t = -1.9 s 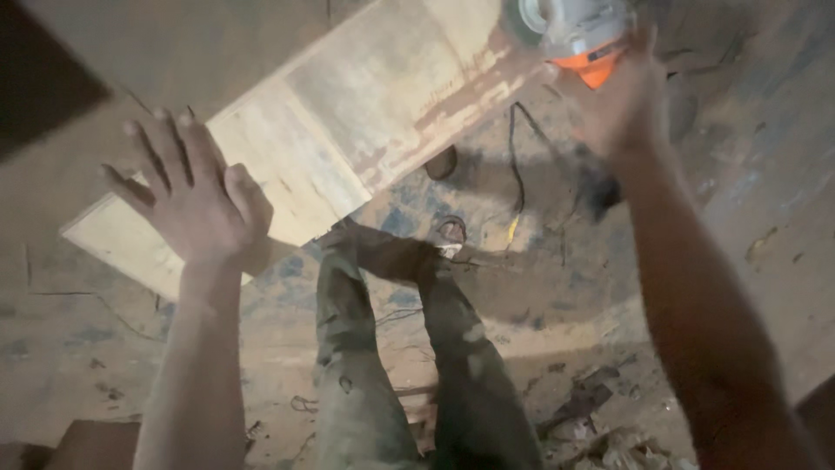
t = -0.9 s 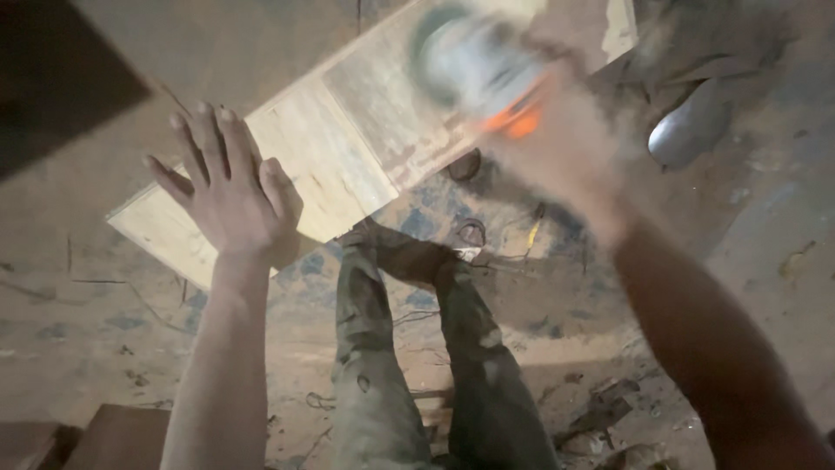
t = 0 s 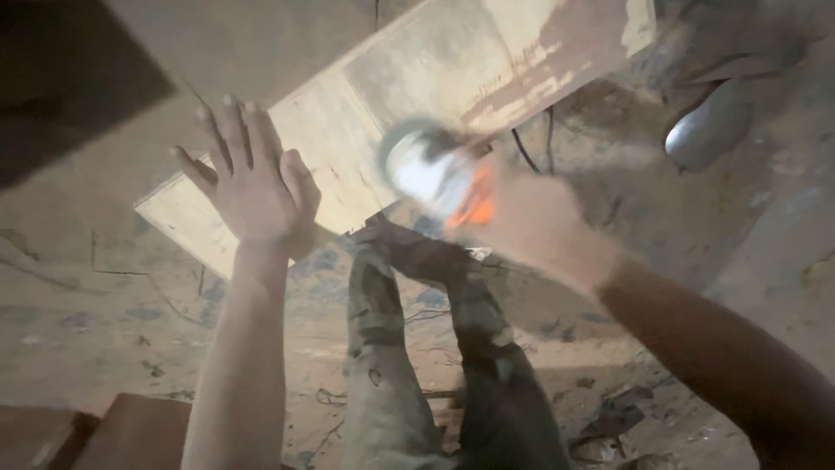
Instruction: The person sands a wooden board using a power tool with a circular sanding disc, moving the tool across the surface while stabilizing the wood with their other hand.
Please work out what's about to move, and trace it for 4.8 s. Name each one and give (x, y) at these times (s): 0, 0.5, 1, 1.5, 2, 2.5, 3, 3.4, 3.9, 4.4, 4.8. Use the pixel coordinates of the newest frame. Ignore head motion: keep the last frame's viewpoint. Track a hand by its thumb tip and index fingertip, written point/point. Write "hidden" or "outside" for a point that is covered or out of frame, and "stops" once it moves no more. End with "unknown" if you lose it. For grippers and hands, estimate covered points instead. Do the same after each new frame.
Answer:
orange and silver angle grinder with sanding disc: (451, 187) (619, 77) (478, 81) (623, 224) (597, 299) (584, 288) (462, 144) (447, 194) (404, 164) (401, 163) (422, 250)
left hand: (283, 148)/(247, 98) (285, 148)/(247, 98) (283, 146)/(245, 95) (441, 143)/(399, 89) (525, 136)/(513, 69) (413, 178)/(388, 117) (288, 132)/(250, 78) (256, 131)/(229, 90) (245, 136)/(235, 116) unknown
right hand: (452, 216)/(490, 162) (542, 136)/(585, 74) (467, 127)/(517, 66) (624, 212)/(616, 226) (596, 302)/(586, 286) (577, 299)/(563, 271) (444, 182)/(485, 133) (439, 229)/(465, 180) (420, 211)/(447, 151) (413, 215)/(444, 158) (430, 282)/(451, 233)

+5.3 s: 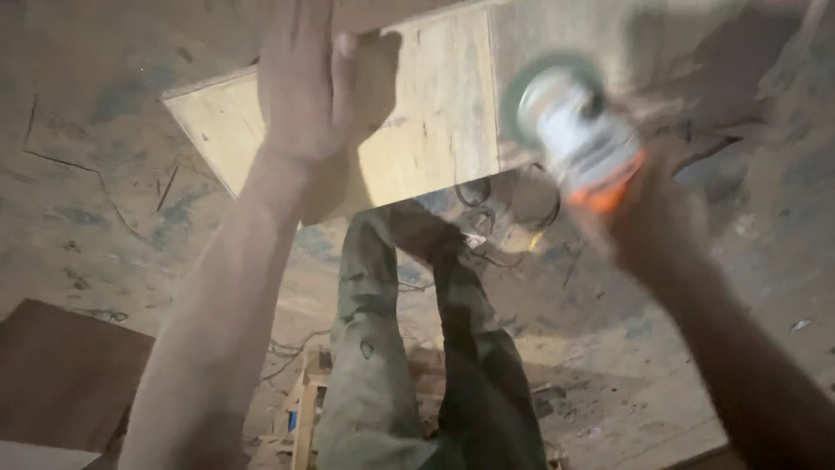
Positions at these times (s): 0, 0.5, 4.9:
orange and silver angle grinder with sanding disc: (591, 157) (558, 102) (779, 147)
left hand: (361, 40)/outside (331, 26)/outside (514, 51)/(519, 7)
right hand: (551, 190)/(604, 141) (522, 182)/(570, 120) (716, 176)/(782, 164)

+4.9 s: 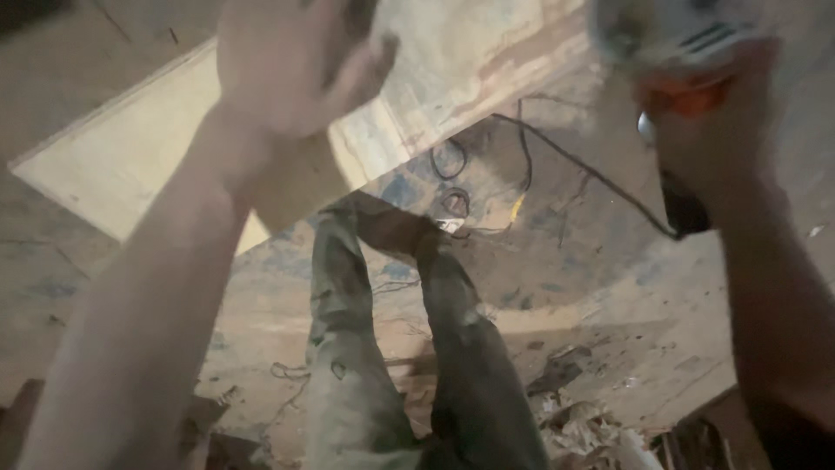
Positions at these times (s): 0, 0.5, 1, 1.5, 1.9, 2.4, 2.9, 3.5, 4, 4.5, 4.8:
orange and silver angle grinder with sanding disc: (678, 63) (440, 223) (443, 233) (566, 202) (685, 242) (718, 240) (810, 215) (776, 163) (600, 118) (480, 180) (715, 52)
left hand: (367, 38)/outside (371, 38)/(355, 13) unknown
right hand: (629, 109)/(687, 79) (462, 253)/(503, 205) (460, 255)/(499, 210) (542, 226)/(568, 191) (692, 192)/(688, 159) (759, 233)/(728, 192) (796, 226)/(762, 184) (686, 199)/(722, 142) (576, 183)/(599, 127) (498, 213)/(527, 158) (641, 129)/(689, 56)

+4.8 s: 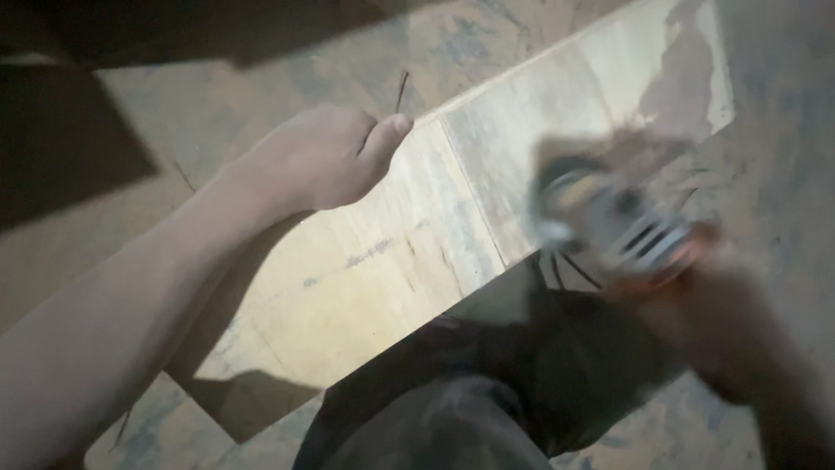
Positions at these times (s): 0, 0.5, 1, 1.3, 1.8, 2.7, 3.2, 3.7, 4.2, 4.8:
orange and silver angle grinder with sanding disc: (639, 245) (670, 208) (665, 233) (740, 232) (509, 390) (639, 335) (704, 324) (648, 346) (622, 355) (718, 304)
left hand: (400, 118)/(368, 165) (398, 124)/(367, 172) (406, 121)/(373, 162) (420, 151)/(374, 148) (606, 136)/(587, 60) (606, 142)/(565, 115) (597, 143)/(559, 106) (600, 135)/(556, 104) (596, 137)/(554, 105) (606, 134)/(564, 106)
right hand: (610, 296)/(624, 248) (609, 274)/(605, 231) (627, 276)/(624, 255) (687, 266)/(699, 246) (515, 436)/(544, 391) (596, 381)/(660, 361) (632, 357)/(692, 325) (615, 382)/(673, 336) (622, 391)/(682, 357) (684, 337)/(710, 319)

